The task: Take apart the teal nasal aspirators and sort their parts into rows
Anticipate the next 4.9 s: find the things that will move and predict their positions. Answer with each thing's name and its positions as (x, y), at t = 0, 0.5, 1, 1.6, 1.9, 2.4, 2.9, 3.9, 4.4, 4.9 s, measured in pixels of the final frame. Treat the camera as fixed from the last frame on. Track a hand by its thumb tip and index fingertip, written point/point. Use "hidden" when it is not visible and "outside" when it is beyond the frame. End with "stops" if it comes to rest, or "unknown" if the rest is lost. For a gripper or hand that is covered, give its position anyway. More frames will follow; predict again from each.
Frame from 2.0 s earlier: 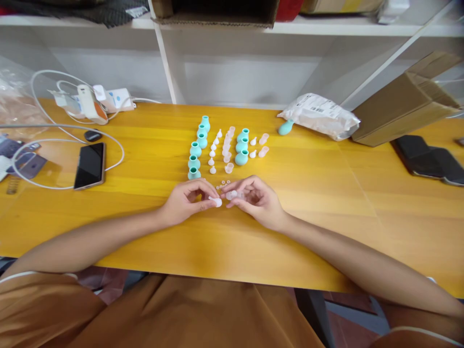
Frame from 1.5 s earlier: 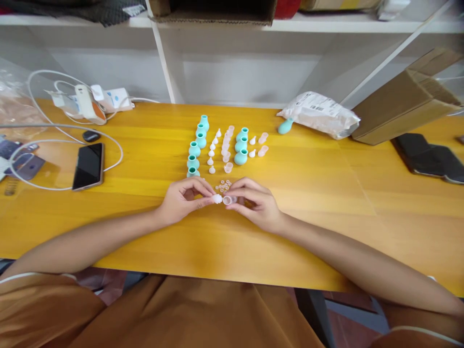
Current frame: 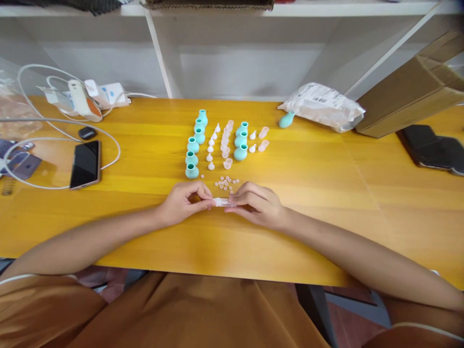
white nozzle tip: (218, 202) (218, 204) (218, 206) (218, 208) (217, 203) (215, 202) (209, 197) (208, 193) (207, 191) (206, 189)
clear plastic tube: (225, 202) (225, 204) (226, 206) (225, 208) (224, 204) (226, 205) (219, 195) (218, 191) (218, 189) (217, 187)
teal aspirator bulb: (241, 153) (241, 153) (241, 153) (241, 153) (241, 153) (241, 153) (239, 153) (256, 167) (254, 170) (242, 170)
left hand: (216, 205)/(206, 205) (218, 208)/(205, 210) (217, 212)/(206, 213) (217, 215)/(204, 216) (215, 209)/(209, 207) (217, 206)/(214, 203) (212, 200)/(209, 197) (212, 197)/(207, 193) (212, 194)/(206, 191) (211, 192)/(205, 189)
right hand: (227, 212)/(229, 207) (227, 213)/(229, 209) (227, 216)/(230, 211) (227, 217)/(230, 212) (226, 212)/(228, 208) (249, 175)/(240, 163) (247, 166)/(237, 152) (246, 169)/(254, 162) (254, 163)/(262, 165) (245, 179)/(246, 165)

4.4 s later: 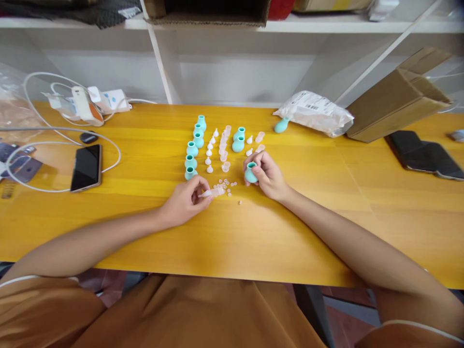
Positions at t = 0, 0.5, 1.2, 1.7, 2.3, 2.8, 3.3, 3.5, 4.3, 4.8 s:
white nozzle tip: (206, 193) (205, 192) (207, 193) (208, 192) (207, 198) (207, 200) (207, 201) (207, 203) (209, 203) (211, 205)
clear plastic tube: (217, 191) (216, 190) (217, 189) (217, 188) (217, 193) (217, 195) (217, 196) (217, 197) (217, 199) (218, 202)
teal aspirator bulb: (251, 173) (240, 173) (234, 184) (232, 183) (232, 187) (233, 189) (232, 190) (231, 190) (231, 192) (233, 195)
left hand: (211, 197)/(205, 194) (210, 195)/(204, 192) (213, 195)/(205, 192) (213, 196)/(204, 193) (214, 201)/(206, 200) (212, 203)/(205, 204) (212, 204)/(203, 207) (211, 205)/(203, 208) (212, 206)/(205, 209) (213, 208)/(207, 210)
right hand: (251, 167)/(258, 168) (243, 182)/(243, 169) (240, 193)/(234, 177) (239, 193)/(234, 179) (239, 196)/(236, 183) (239, 197)/(232, 183) (239, 196)/(229, 184) (239, 196)/(229, 184) (235, 191)/(231, 190) (234, 189)/(236, 196)

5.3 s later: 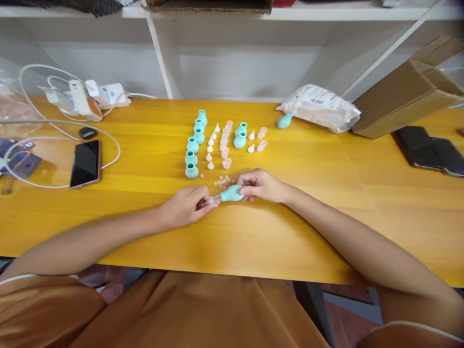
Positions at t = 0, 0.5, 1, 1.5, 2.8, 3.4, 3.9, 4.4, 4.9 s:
teal aspirator bulb: (232, 193) (232, 193) (234, 188) (232, 185) (303, 118) (301, 119) stops
left hand: (214, 203)/(205, 205) (216, 209)/(211, 198) (213, 203)/(212, 197) (215, 210)/(207, 203) (209, 208)/(213, 208) (207, 208)/(214, 209) (208, 208)/(213, 210) (208, 208)/(212, 213) (209, 210)/(212, 215)
right hand: (235, 194)/(239, 194) (234, 204)/(230, 187) (236, 202)/(225, 180) (229, 193)/(219, 177) (290, 127)/(298, 122) (289, 126)/(295, 124) (293, 133)/(298, 127) (289, 145)/(285, 144) (263, 153)/(259, 150)

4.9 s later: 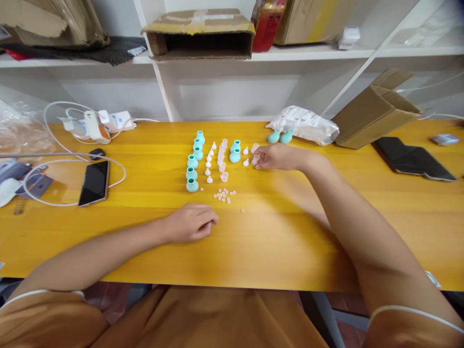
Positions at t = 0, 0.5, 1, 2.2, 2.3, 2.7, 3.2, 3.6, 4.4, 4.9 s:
white nozzle tip: (246, 162) (246, 161) (239, 188) (237, 202) (238, 202) (241, 202) (219, 194) (215, 203) stops
small clear ring: (215, 195) (215, 195) (216, 196) (209, 197) (209, 197) (211, 199) stops
left hand: (210, 222)/(214, 227) (210, 222)/(214, 227) (207, 213)/(217, 201) (208, 203)/(210, 203) (209, 202)/(209, 203) (208, 203)/(212, 202) (209, 209)/(212, 209) (210, 210)/(212, 204) (207, 205)/(208, 203) (209, 205)/(211, 203)
right hand: (258, 167)/(255, 164) (245, 163)/(244, 161) (242, 188)/(243, 188) (241, 202)/(238, 202) (242, 202)/(238, 202) (244, 202)/(241, 201) (226, 195)/(227, 193) (226, 204)/(223, 203) (223, 207)/(226, 210) (223, 206)/(226, 208)

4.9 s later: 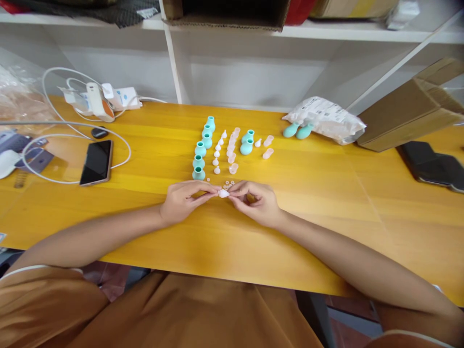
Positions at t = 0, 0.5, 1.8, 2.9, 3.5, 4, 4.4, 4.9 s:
white nozzle tip: (223, 193) (223, 195) (222, 199) (219, 204) (219, 206) (222, 211) stops
clear plastic tube: (268, 153) (268, 153) (268, 153) (268, 153) (242, 183) (223, 220) (220, 217) (219, 215)
left hand: (215, 196)/(217, 193) (221, 199)/(220, 197) (222, 203)/(217, 200) (219, 207)/(219, 204) (220, 212)/(227, 206) (220, 224)/(225, 220) (216, 217)/(222, 216) (216, 216)/(221, 215)
right hand: (229, 199)/(232, 201) (230, 197)/(231, 199) (231, 200)/(230, 202) (272, 151)/(275, 144) (237, 191)/(239, 181) (233, 236)/(234, 217) (255, 209)/(252, 204) (254, 213)/(253, 211)

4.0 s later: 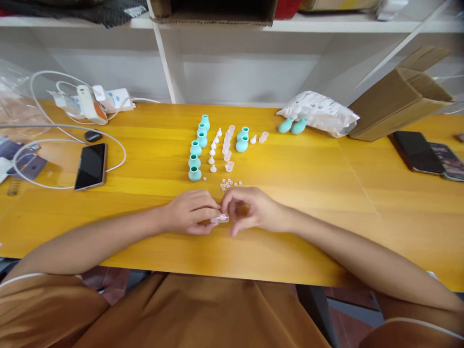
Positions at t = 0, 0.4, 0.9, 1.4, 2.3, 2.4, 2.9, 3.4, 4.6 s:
clear plastic tube: (220, 218) (216, 215) (216, 213) (217, 211) stops
small clear ring: (246, 203) (246, 203) (249, 207) (234, 205) (224, 205) (225, 206) (225, 207) hidden hidden
left hand: (217, 223)/(222, 219) (214, 216)/(219, 214) (214, 215)/(218, 214) (215, 214)/(219, 212) (217, 211)/(220, 211) (218, 210)/(220, 211) (221, 213)/(222, 209) stops
right hand: (230, 234)/(231, 215) (252, 206)/(249, 201) (252, 210)/(251, 208) (236, 207)/(235, 205) (227, 210)/(226, 206) (227, 212)/(226, 208) (227, 212)/(227, 206) (228, 207)/(225, 206) (231, 197)/(228, 200)

